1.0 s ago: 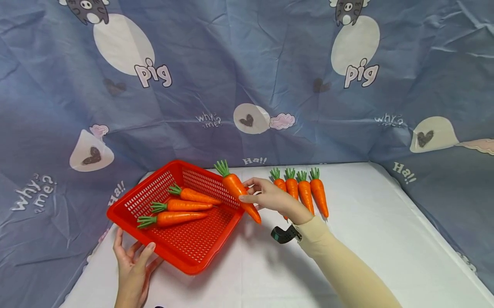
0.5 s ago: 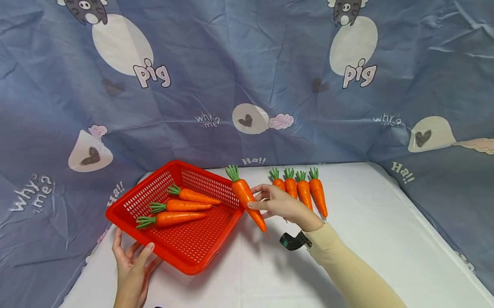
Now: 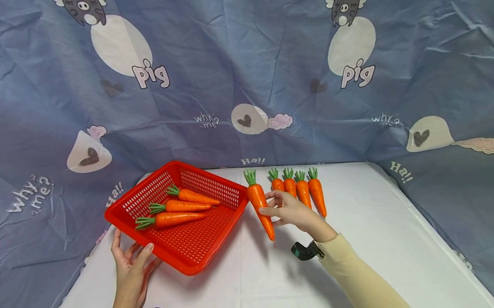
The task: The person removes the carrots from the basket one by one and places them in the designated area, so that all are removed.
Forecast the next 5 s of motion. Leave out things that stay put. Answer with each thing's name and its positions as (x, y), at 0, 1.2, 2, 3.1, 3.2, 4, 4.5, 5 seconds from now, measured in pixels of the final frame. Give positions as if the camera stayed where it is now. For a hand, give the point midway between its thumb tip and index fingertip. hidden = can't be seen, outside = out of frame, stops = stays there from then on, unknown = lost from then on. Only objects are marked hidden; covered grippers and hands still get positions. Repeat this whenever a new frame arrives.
orange toy carrot: (259, 205) (287, 234) (298, 253) (296, 258) (296, 257) (294, 255) stops
right hand: (256, 205) (282, 231) (291, 247) (289, 254) (288, 253) (287, 251) stops

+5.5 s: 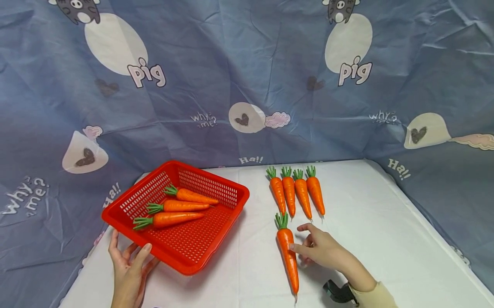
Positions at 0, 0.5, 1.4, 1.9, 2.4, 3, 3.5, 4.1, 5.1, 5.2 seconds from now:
right hand: (287, 239) (271, 216) (201, 197) (181, 204) (175, 211) (172, 217) (173, 220) (176, 220) stops

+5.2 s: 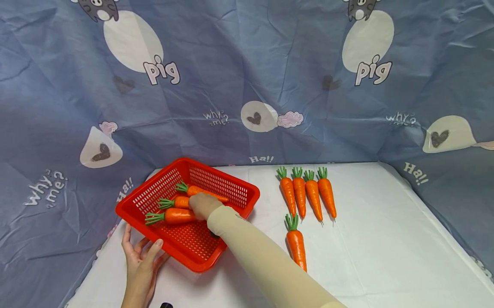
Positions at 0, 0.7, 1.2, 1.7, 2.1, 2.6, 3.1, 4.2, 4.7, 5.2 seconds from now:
orange toy carrot: (181, 216) (182, 213) (183, 207) (185, 201) (189, 194) (197, 188) (207, 183) (246, 182) (261, 182) (277, 186)
right hand: (190, 216) (191, 216) (190, 212) (191, 206) (195, 201) (204, 196) (213, 193) (250, 194) (262, 195) (279, 199)

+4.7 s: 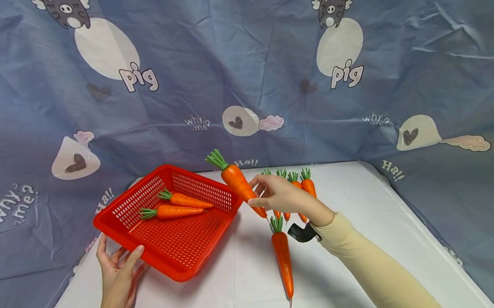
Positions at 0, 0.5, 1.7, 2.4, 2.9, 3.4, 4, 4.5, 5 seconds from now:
orange toy carrot: (241, 186) (257, 189) (290, 203) (306, 222) (307, 240) (315, 243) (311, 251) (306, 255) (304, 257)
right hand: (243, 199) (260, 201) (289, 214) (304, 232) (305, 248) (313, 252) (308, 260) (304, 262) (302, 265)

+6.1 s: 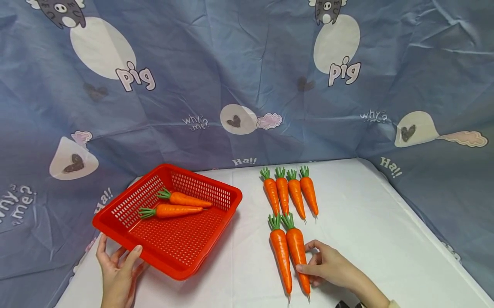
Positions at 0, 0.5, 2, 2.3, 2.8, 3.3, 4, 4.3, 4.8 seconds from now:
orange toy carrot: (297, 255) (296, 255) (286, 234) stops
right hand: (294, 260) (294, 259) (272, 229) (259, 228) (231, 215) (208, 204) (187, 200) (180, 203) (173, 204)

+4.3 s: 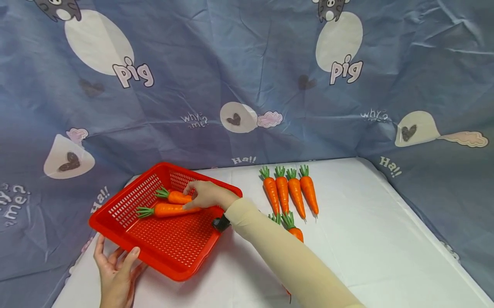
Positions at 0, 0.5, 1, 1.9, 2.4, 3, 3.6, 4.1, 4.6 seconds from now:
orange toy carrot: (171, 210) (171, 210) (171, 211) (167, 219) (166, 222) (163, 223) (167, 222) hidden hidden
right hand: (179, 203) (171, 204) (176, 205) (178, 210) (173, 215) (159, 222) (172, 226) unknown

